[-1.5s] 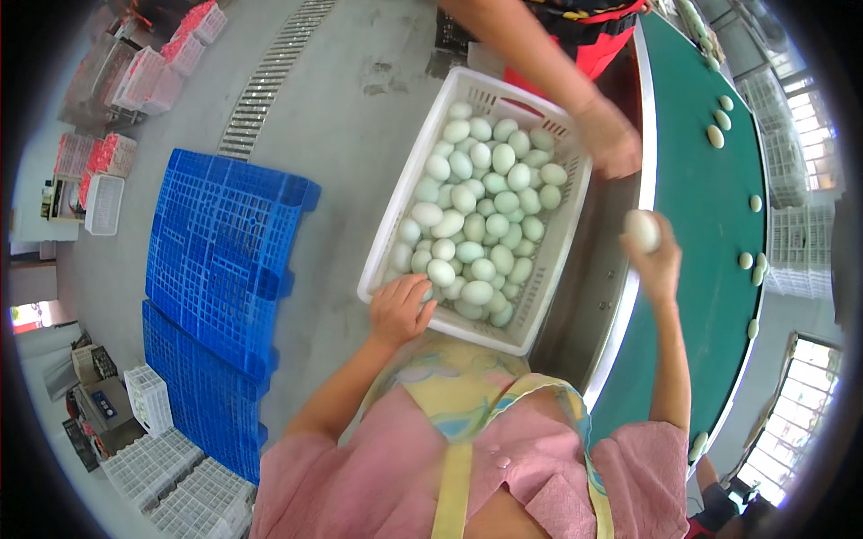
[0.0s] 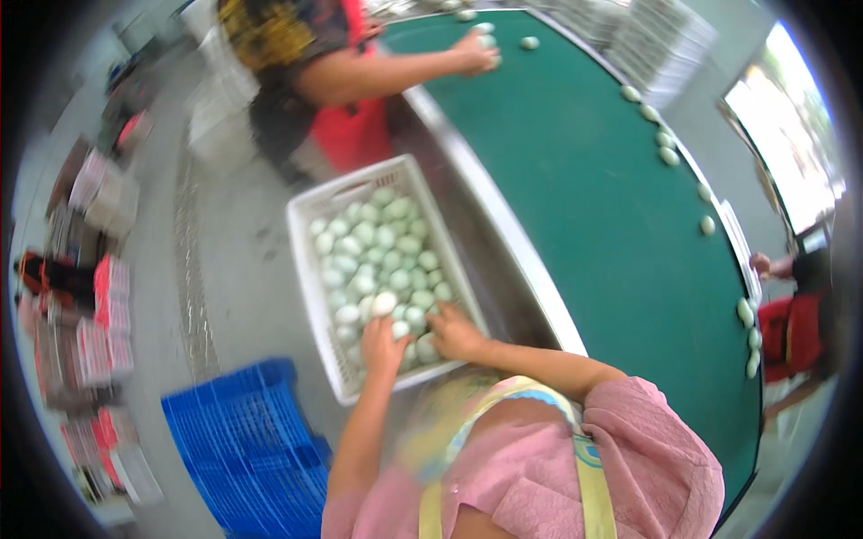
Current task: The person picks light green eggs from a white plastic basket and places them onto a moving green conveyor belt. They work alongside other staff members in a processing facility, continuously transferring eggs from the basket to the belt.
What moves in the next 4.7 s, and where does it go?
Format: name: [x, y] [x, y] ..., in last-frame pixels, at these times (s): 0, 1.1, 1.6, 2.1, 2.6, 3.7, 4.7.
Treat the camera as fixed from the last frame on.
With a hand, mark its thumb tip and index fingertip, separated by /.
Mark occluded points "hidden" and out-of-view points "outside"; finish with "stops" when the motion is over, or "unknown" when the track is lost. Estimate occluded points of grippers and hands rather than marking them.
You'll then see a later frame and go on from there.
pair of light green eggs: hidden [711, 201] [711, 201] [711, 201] [703, 210] [622, 176] [320, 252]
left hand: [410, 338]/[393, 324] [406, 325]/[388, 293] [397, 327]/[364, 291] [396, 329]/[370, 290] [374, 299]/[353, 272] [341, 255]/[328, 242] [292, 264]/[284, 253]
right hand: [431, 342]/[428, 315] [416, 352]/[416, 306] [409, 351]/[403, 299] [610, 197]/[631, 182] [691, 210]/[712, 216] [617, 170]/[622, 166] [328, 275]/[308, 253]

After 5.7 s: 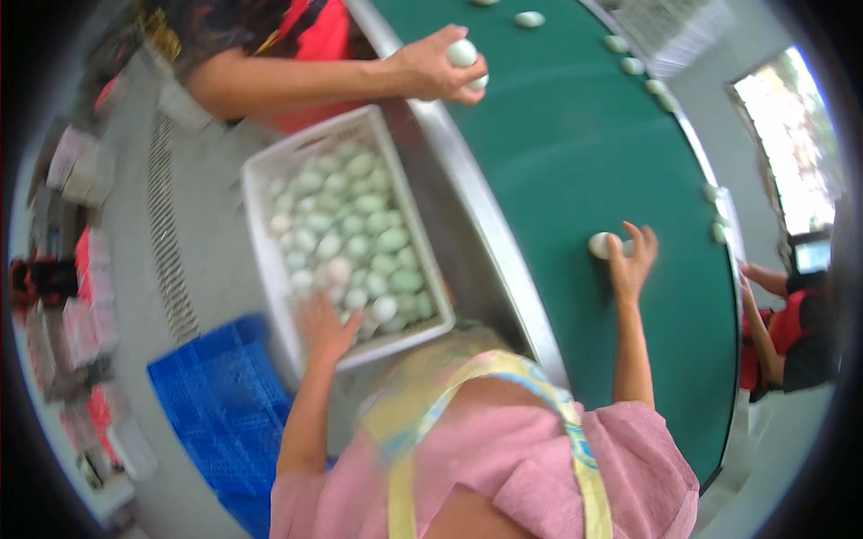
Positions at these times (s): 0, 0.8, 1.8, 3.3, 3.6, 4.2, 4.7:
off-white egg: [603, 245] [372, 340] [394, 325] [397, 286] stops
pair of light green eggs: hidden [552, 102] [552, 102] [622, 244] [524, 147] [492, 86] [500, 96]
left hand: [363, 314]/[323, 290] [365, 323]/[349, 305] [373, 328]/[362, 313] [357, 339]/[345, 320] [357, 330]/[339, 317] [335, 337]/[324, 326] [320, 330]/[310, 321]
right hand: [609, 240]/[631, 226] [388, 343]/[408, 323] [403, 331]/[415, 307] [609, 239]/[622, 231] [506, 150]/[528, 114] [476, 82]/[489, 69] [491, 101]/[504, 85]

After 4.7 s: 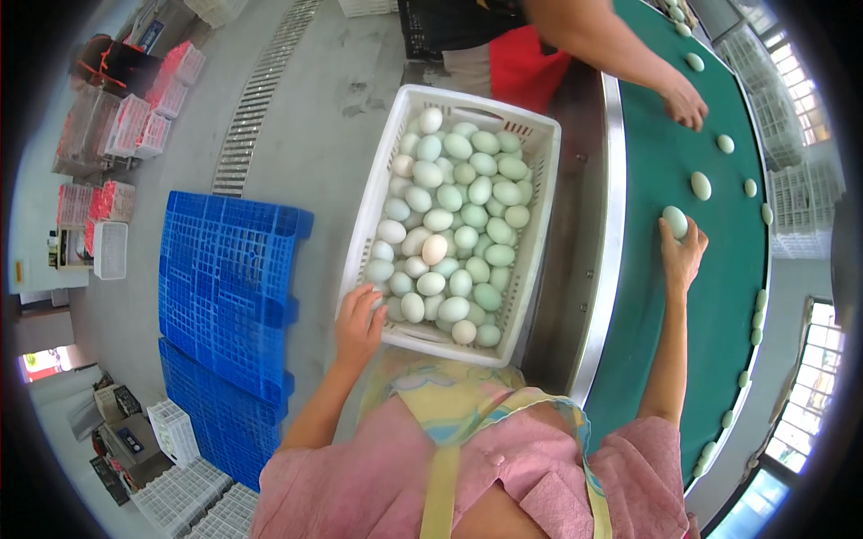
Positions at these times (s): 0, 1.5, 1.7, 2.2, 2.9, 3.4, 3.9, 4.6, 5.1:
pair of light green eggs: [700, 186] [700, 186] [700, 186] [714, 323] [732, 326] [558, 152] [507, 110] hidden hidden
left hand: [383, 309]/[378, 296] [443, 278]/[432, 237] [478, 261]/[474, 218] [473, 269]/[465, 223] [447, 303]/[434, 276] [424, 317]/[407, 296] [431, 319]/[419, 308] [431, 319]/[420, 308] [422, 253]/[400, 223]
right hand: [665, 223]/[685, 217] [462, 261]/[475, 226] [543, 292]/[572, 257] [717, 314]/[738, 317] [736, 314]/[745, 306] [561, 175]/[564, 139] [507, 113]/[514, 107] [448, 235]/[433, 206] [611, 207]/[624, 180]

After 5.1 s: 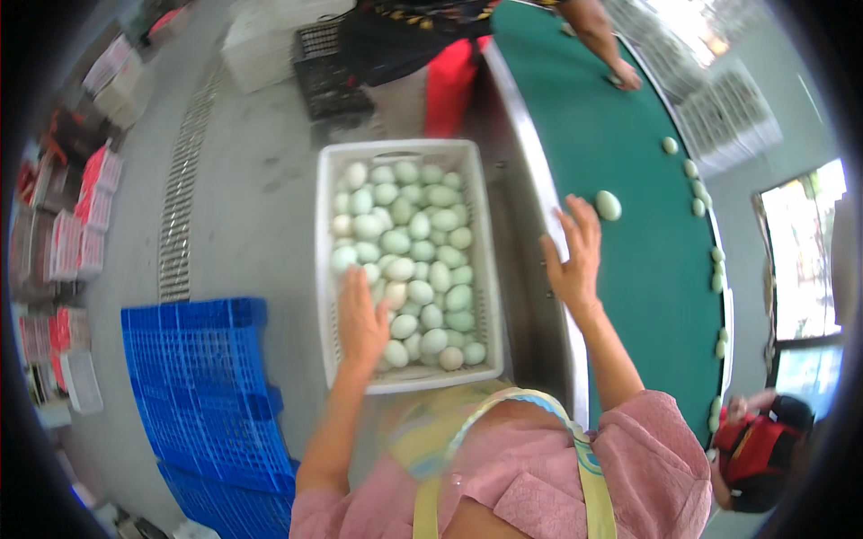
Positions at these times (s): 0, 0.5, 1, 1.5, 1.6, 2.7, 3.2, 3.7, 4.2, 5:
light green egg: [608, 205] [582, 232] [397, 366] [393, 365] [396, 365] hidden hidden hidden hidden hidden
pair of light green eggs: hidden hidden hidden [593, 101] [593, 101] [593, 101] [579, 117] [582, 149] [598, 187] [383, 350]
left hand: [380, 303]/[361, 274] [341, 260]/[343, 240] [323, 336]/[315, 317] [384, 369]/[376, 350] [387, 366]/[378, 349] [390, 356]/[378, 342] [395, 362]/[385, 351] [398, 359]/[386, 350] [397, 350]/[381, 335] [371, 344]/[363, 326]
right hand: [550, 239]/[557, 212] [569, 239]/[577, 209] [404, 376]/[390, 350] [407, 372]/[387, 354] [412, 370]/[392, 353] [570, 164]/[603, 147] [550, 135]/[568, 109] [573, 142]/[584, 130] [590, 176]/[604, 165] [421, 357]/[414, 336]

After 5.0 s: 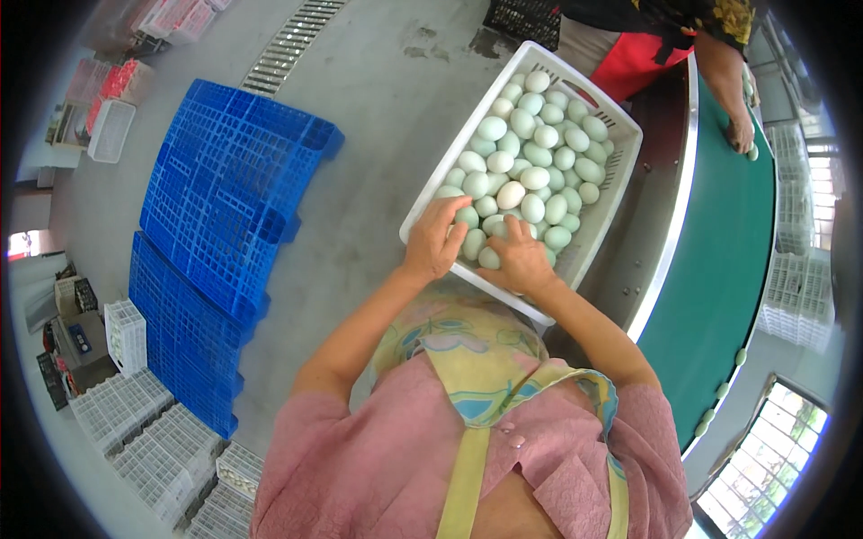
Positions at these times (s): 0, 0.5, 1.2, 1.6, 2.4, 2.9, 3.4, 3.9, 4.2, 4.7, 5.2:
pair of light green eggs: hidden hidden hidden [753, 219] [753, 219] [753, 219] [733, 216] [710, 252] [713, 248] [547, 242] hidden
left hand: [463, 222]/[468, 201] [438, 211]/[443, 190] [474, 237]/[481, 205] [476, 221]/[474, 200] [487, 255]/[497, 219] [468, 243]/[472, 220] [485, 255]/[487, 229] [495, 253]/[493, 229] [496, 251]/[495, 226] [502, 246]/[502, 221] [502, 244]/[501, 215]
right hand: [482, 271]/[491, 248] [497, 232]/[486, 215] [502, 259]/[515, 229] [491, 248]/[505, 222] [632, 260]/[656, 249] [704, 223]/[725, 235] [712, 214]/[721, 223] [687, 265]/[701, 256] [661, 277]/[673, 260] [516, 270]/[529, 247] [508, 226]/[520, 202]

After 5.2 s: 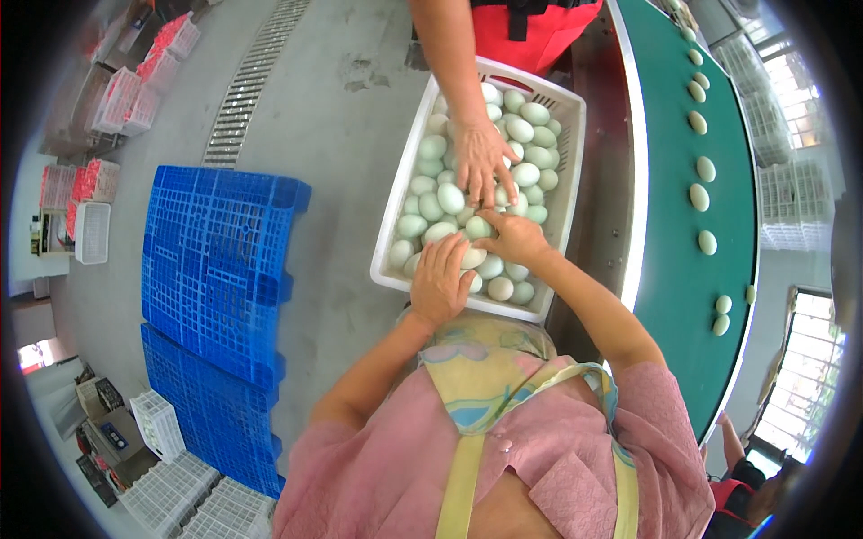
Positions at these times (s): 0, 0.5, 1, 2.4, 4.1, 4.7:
pair of light green eggs: [701, 185] [701, 185] [701, 185] [693, 315] [520, 177] hidden
left hand: [473, 272]/[464, 242] [499, 238]/[489, 196] [499, 243]/[496, 185] [453, 230]/[448, 193] [420, 239]/[428, 216] [409, 187]/[415, 176]
right hand: [478, 248]/[485, 218] [509, 236]/[510, 220] [514, 234]/[525, 207] [628, 328]/[660, 323] [483, 227]/[471, 227] [413, 205]/[440, 188]

